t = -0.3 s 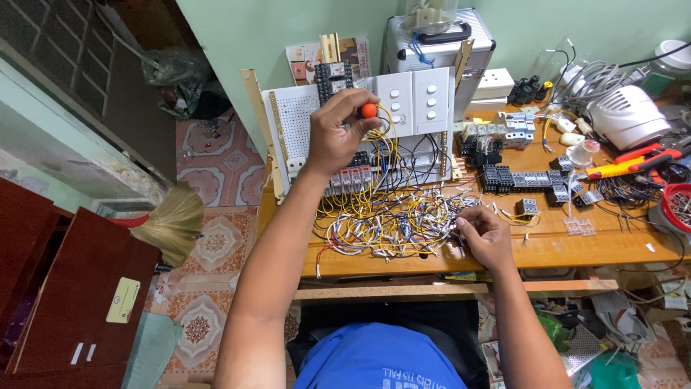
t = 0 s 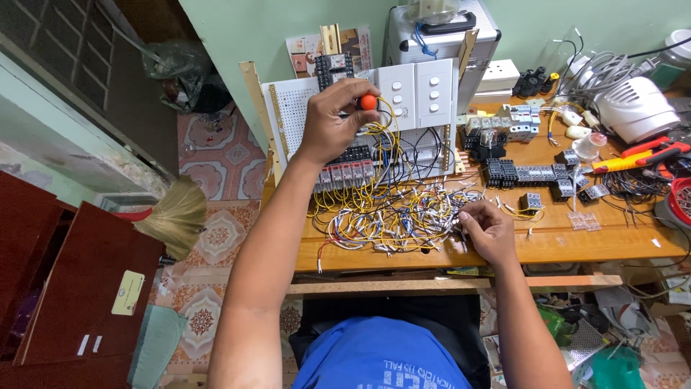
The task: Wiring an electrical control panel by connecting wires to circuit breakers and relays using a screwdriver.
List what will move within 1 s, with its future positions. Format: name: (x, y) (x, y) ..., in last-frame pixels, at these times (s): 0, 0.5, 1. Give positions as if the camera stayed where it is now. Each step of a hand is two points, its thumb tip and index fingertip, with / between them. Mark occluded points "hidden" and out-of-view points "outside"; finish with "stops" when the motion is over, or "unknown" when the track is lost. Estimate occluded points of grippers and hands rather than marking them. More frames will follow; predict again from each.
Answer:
screwdriver with orange and blue handle: (368, 103) (355, 120) (415, 257)
left hand: (383, 114)/(380, 92) (368, 128)/(364, 104) (426, 270)/(425, 248)
right hand: (461, 214)/(460, 209) (463, 214)/(462, 210) (434, 250)/(434, 212)

